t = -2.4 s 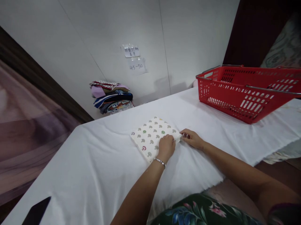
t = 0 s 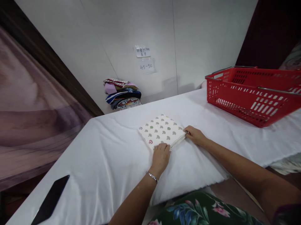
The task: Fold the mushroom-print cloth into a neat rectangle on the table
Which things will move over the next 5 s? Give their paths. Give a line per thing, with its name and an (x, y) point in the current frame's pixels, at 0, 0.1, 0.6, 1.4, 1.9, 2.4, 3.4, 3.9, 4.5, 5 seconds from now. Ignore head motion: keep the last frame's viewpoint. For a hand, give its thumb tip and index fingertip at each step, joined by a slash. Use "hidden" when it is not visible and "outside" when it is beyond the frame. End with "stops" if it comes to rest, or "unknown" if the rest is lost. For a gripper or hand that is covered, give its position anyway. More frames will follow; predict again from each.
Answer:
white mushroom-print cloth: (162, 132) (162, 133) (161, 132) (161, 132) (166, 135) (165, 137) (155, 138) (156, 138) stops
left hand: (169, 152)/(171, 148) (168, 151)/(169, 149) (170, 149)/(169, 148) (167, 149)/(167, 151) (140, 132)/(137, 133) (143, 129)/(141, 130) (141, 133)/(138, 129) (142, 134)/(138, 131) (148, 131)/(144, 126) (149, 132)/(144, 127)
right hand: (188, 134)/(184, 133) (188, 134)/(183, 133) (182, 138)/(177, 138) (179, 144)/(174, 144) (171, 122)/(171, 121) (163, 121)/(165, 118) (149, 130)/(148, 125) (165, 125)/(167, 121) (153, 138)/(154, 130) (158, 130)/(161, 122)

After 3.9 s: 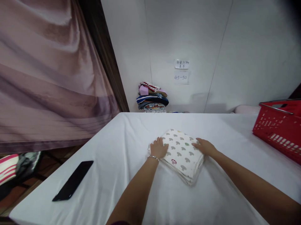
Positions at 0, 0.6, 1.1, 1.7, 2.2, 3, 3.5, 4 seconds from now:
white mushroom-print cloth: (181, 154) (183, 153) (184, 153) (186, 153) stops
left hand: (167, 145)/(163, 139) (177, 145)/(172, 136) (176, 146)/(170, 137) (175, 145)/(170, 137) (175, 145)/(170, 137) (174, 145)/(171, 138) stops
right hand: (194, 143)/(196, 139) (180, 154)/(181, 144) (187, 147)/(190, 138) (205, 139)/(201, 137) (199, 139)/(201, 141) (200, 137)/(201, 139) (201, 136)/(202, 139) (203, 137)/(204, 140)

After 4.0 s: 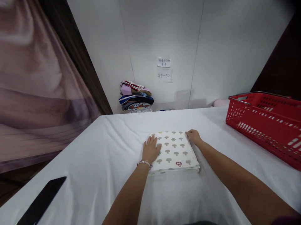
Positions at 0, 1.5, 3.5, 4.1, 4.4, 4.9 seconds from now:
white mushroom-print cloth: (173, 151) (173, 152) (162, 147) (163, 153) (166, 154) (166, 153)
left hand: (160, 145)/(157, 139) (160, 146)/(158, 139) (168, 163)/(165, 152) (181, 173)/(183, 155) (179, 169)/(181, 154) (180, 169)/(181, 155)
right hand: (186, 132)/(187, 135) (185, 132)/(185, 129) (177, 148)/(179, 146) (185, 154)/(183, 158) (189, 154)/(184, 158) (188, 162)/(182, 154)

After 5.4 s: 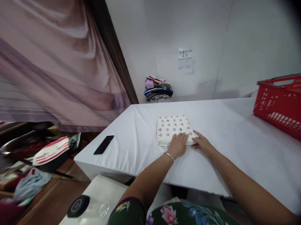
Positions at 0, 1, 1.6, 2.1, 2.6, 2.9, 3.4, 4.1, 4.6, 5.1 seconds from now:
left hand: (185, 145)/(188, 135) (157, 143)/(158, 137) (161, 138)/(158, 136) (161, 139)/(157, 135) (161, 140)/(158, 135) (161, 139)/(158, 134) (161, 139)/(158, 134) (160, 138)/(158, 134) stops
right hand: (191, 138)/(193, 131) (192, 139)/(190, 134) (176, 137)/(174, 130) (163, 120)/(165, 116) (158, 118)/(162, 120) (158, 117)/(163, 120) (157, 122)/(159, 118) (157, 131)/(159, 125) (164, 135)/(166, 129) (176, 135)/(177, 130)

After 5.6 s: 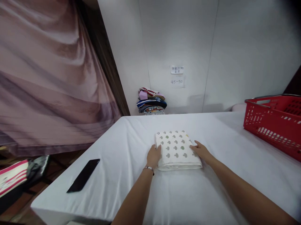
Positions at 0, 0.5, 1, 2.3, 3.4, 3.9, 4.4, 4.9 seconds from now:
left hand: (160, 145)/(156, 145) (161, 143)/(157, 147) (160, 145)/(156, 146) (169, 142)/(162, 135) (163, 151)/(157, 150) (170, 159)/(166, 150) (167, 171)/(170, 163) (175, 176)/(177, 161)
right hand: (191, 145)/(194, 141) (189, 137)/(191, 134) (188, 135)/(188, 133) (176, 141)/(176, 134) (192, 149)/(196, 142) (189, 165)/(185, 154) (202, 169)/(192, 159) (200, 162)/(188, 155)

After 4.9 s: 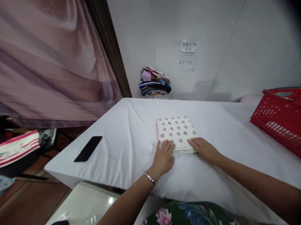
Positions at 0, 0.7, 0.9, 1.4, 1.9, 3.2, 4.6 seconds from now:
white mushroom-print cloth: (177, 133) (176, 131) (178, 129) (193, 136) (184, 152) (186, 145) (187, 144)
left hand: (172, 158)/(176, 146) (181, 145)/(186, 135) (181, 138)/(184, 127) (183, 117)/(184, 115) (170, 136)/(166, 135) (168, 133)/(165, 137) (171, 131)/(169, 127)
right hand: (199, 148)/(188, 141) (202, 140)/(189, 133) (205, 139)/(202, 128) (218, 134)/(218, 126) (205, 137)/(208, 130) (192, 145)/(190, 138) (170, 171)/(165, 152)

